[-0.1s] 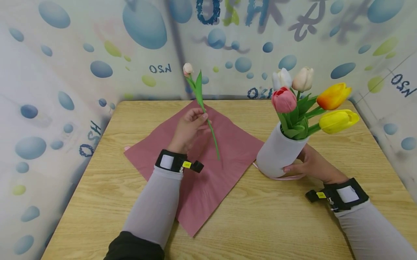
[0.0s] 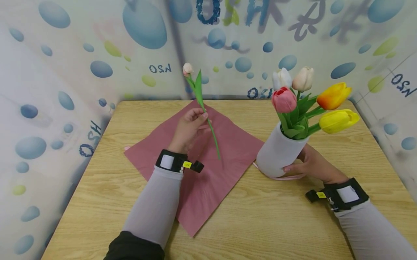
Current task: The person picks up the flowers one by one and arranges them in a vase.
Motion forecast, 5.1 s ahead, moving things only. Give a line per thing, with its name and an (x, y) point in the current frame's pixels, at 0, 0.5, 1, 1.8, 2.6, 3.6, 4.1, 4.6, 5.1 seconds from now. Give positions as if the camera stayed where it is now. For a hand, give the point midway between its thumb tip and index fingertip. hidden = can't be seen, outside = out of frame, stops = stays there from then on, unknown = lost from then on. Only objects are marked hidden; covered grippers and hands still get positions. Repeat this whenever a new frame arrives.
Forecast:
pale pink tulip with green stem: (205, 110) (203, 107) (213, 96) (232, 77) (261, 71) (297, 86) (296, 106) (296, 114) (294, 115)
left hand: (203, 113) (202, 109) (212, 95) (241, 86) (269, 91) (282, 121) (281, 118) (280, 128) (276, 130)

